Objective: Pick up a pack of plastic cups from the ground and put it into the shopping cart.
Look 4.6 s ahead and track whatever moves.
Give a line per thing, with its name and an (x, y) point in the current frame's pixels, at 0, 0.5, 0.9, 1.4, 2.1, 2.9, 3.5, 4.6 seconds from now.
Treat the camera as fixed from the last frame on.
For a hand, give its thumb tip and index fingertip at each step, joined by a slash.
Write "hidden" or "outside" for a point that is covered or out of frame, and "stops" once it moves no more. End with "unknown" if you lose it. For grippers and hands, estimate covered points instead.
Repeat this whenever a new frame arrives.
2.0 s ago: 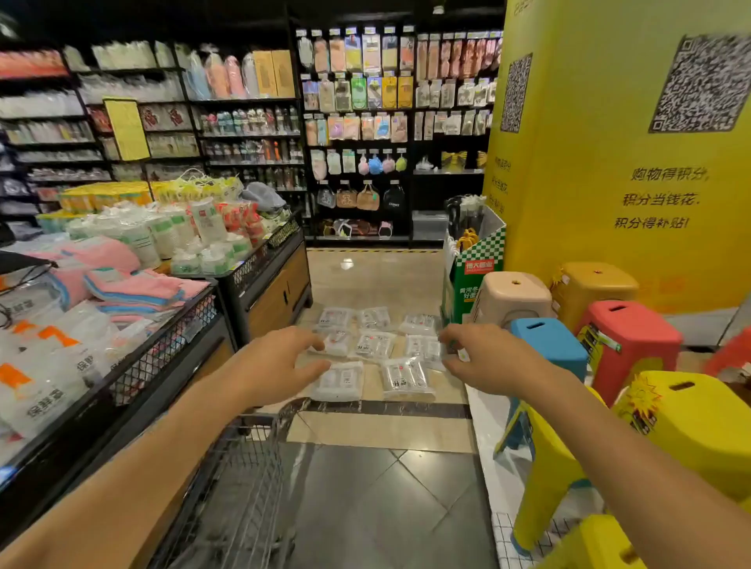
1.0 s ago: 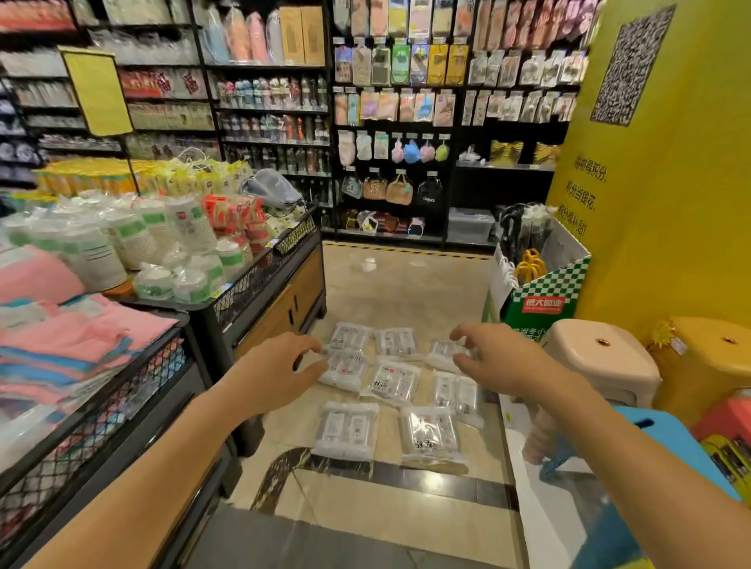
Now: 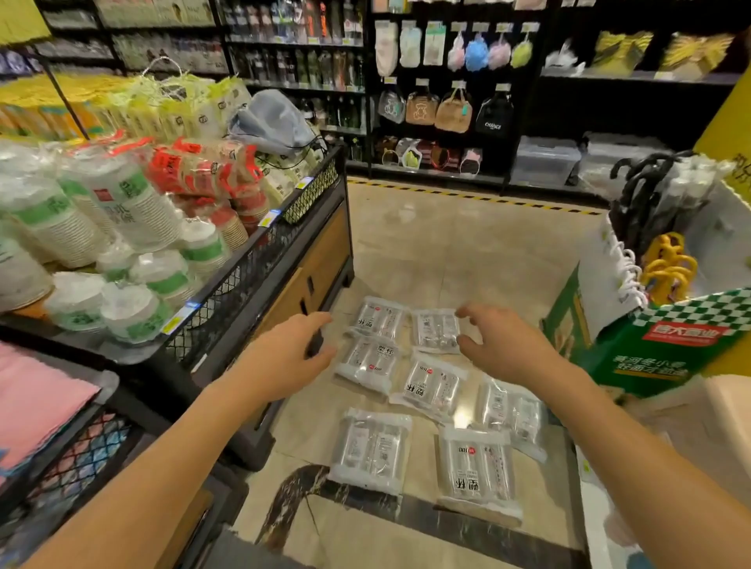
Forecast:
clear pack of plastic cups: (371, 451) (371, 451) (371, 451) (372, 449) (382, 277) (181, 205) hidden hidden
left hand: (338, 345)/(333, 308) (345, 350)/(347, 328) (350, 404)/(350, 388) (352, 444)/(351, 426) (345, 265)/(342, 241) (96, 203)/(50, 177) unknown
right hand: (458, 334)/(455, 311) (411, 361)/(419, 348) (394, 411)/(400, 401) (387, 454)/(397, 434) (414, 271)/(421, 239) (227, 156)/(211, 114) unknown

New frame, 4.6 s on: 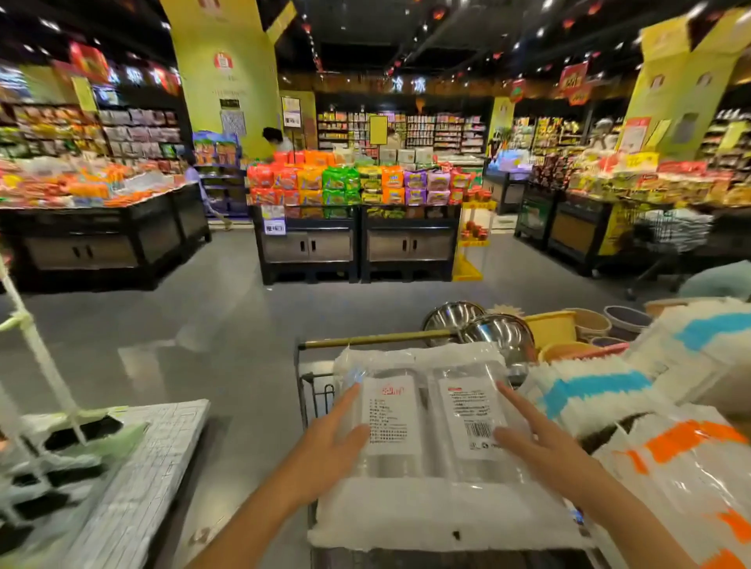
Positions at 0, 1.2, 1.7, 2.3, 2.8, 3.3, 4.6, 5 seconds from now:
clear pack of plastic cups: (432, 440) (395, 553) (392, 549) (390, 541) stops
left hand: (365, 425)/(359, 380) (365, 551)/(357, 517) (370, 547)/(356, 517) (389, 393)/(388, 381) (540, 444)/(543, 416) unknown
right hand: (489, 427)/(492, 379) (424, 542)/(424, 517) (421, 540)/(421, 511) (433, 397)/(437, 392) (628, 475)/(634, 451) unknown

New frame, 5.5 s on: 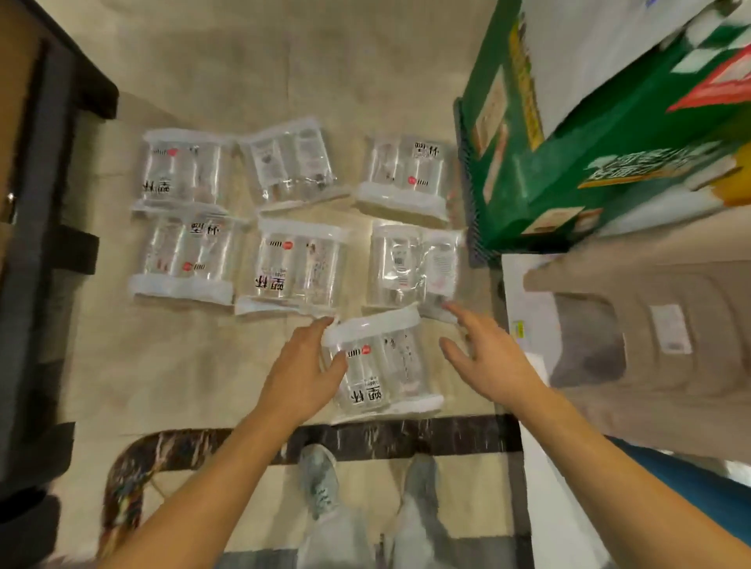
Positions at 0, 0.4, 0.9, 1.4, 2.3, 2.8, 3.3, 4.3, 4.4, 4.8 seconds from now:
clear pack of plastic cups: (380, 365) (377, 364) (381, 363) (356, 110) hidden hidden hidden hidden hidden hidden
left hand: (344, 353)/(333, 317) (347, 368)/(334, 341) (348, 359)/(333, 330) outside unknown
right hand: (438, 339)/(440, 301) (407, 361)/(410, 333) (410, 351)/(417, 319) outside unknown

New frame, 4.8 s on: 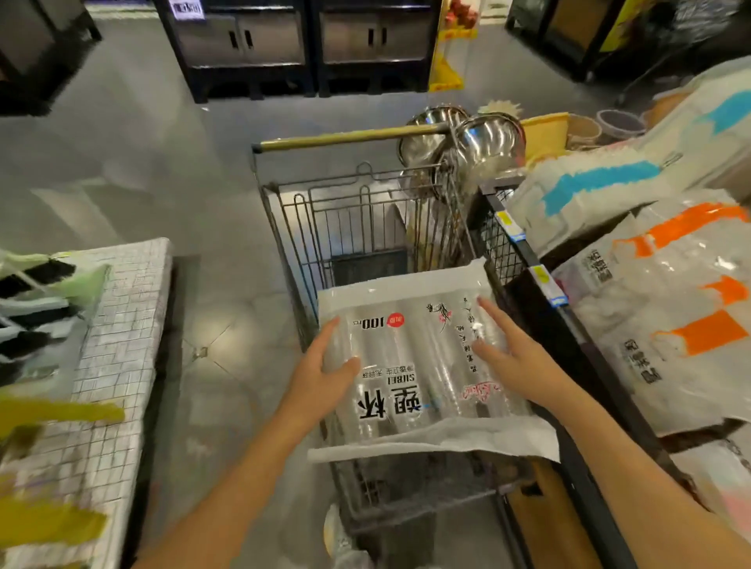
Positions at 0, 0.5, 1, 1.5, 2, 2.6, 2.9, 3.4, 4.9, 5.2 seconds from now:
clear pack of plastic cups: (420, 364) (410, 412) (409, 437) (412, 426) (430, 344) hidden hidden hidden hidden hidden
left hand: (358, 358)/(339, 313) (373, 423)/(358, 381) (379, 443)/(365, 403) (382, 409)/(374, 395) (399, 217)/(397, 210) (528, 178)/(530, 168) (730, 314)/(736, 294) unknown
right hand: (472, 339)/(478, 294) (448, 401)/(447, 365) (441, 424)/(441, 396) (442, 391)/(438, 373) (441, 225)/(440, 215) (621, 199)/(613, 190) outside unknown

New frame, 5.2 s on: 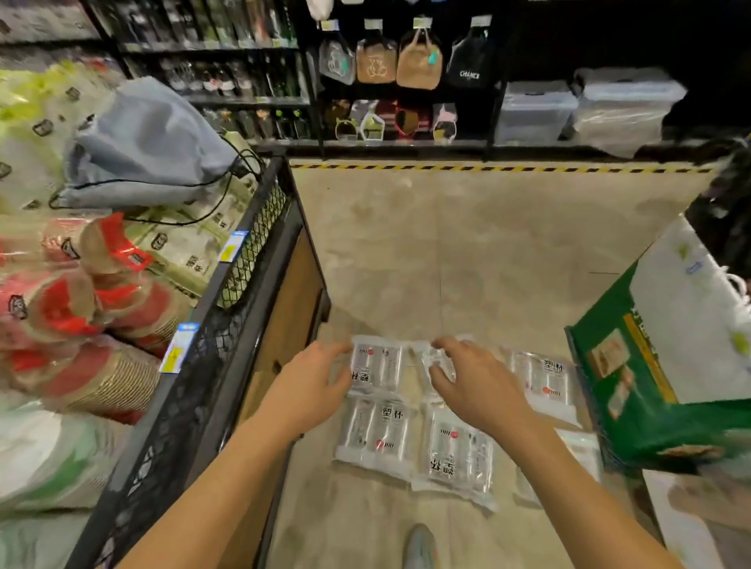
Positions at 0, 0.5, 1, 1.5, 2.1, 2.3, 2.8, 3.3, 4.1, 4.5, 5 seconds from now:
clear pack of plastic cups: (377, 432) (377, 432) (377, 432) (402, 386) (646, 228) outside hidden hidden hidden hidden hidden
left hand: (350, 366)/(352, 339) (350, 387)/(352, 368) (359, 423)/(356, 406) (379, 374)/(377, 354) (580, 170)/(589, 125) outside unknown
right hand: (432, 362)/(431, 339) (411, 405)/(417, 391) (398, 433)/(407, 416) (434, 382)/(444, 361) outside outside unknown

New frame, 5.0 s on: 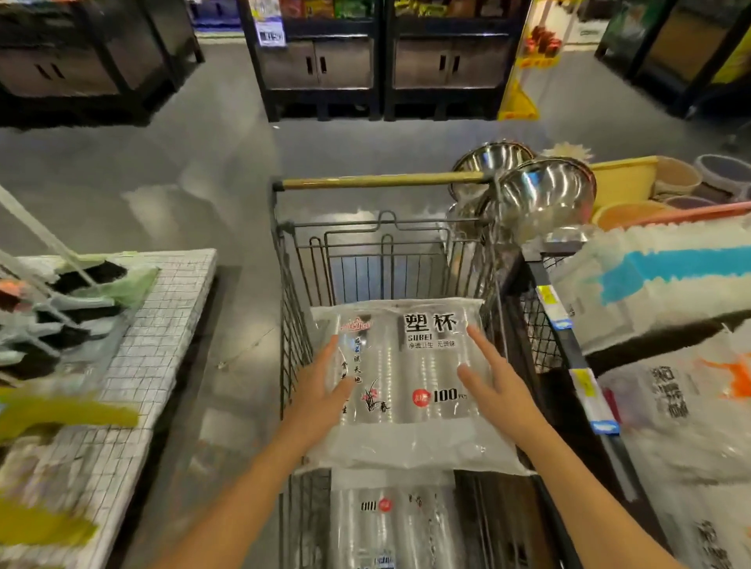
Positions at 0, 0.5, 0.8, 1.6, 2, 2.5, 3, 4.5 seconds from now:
clear pack of plastic cups: (401, 385) (391, 390) (389, 392) (388, 391) (388, 391) hidden hidden hidden
left hand: (355, 375)/(342, 328) (359, 382)/(350, 354) (363, 386)/(353, 359) (362, 306)/(358, 299) (145, 316)/(149, 300) unknown
right hand: (458, 365)/(467, 324) (424, 379)/(429, 355) (421, 381)/(428, 366) (424, 296)/(423, 289) (248, 266)/(253, 249) unknown

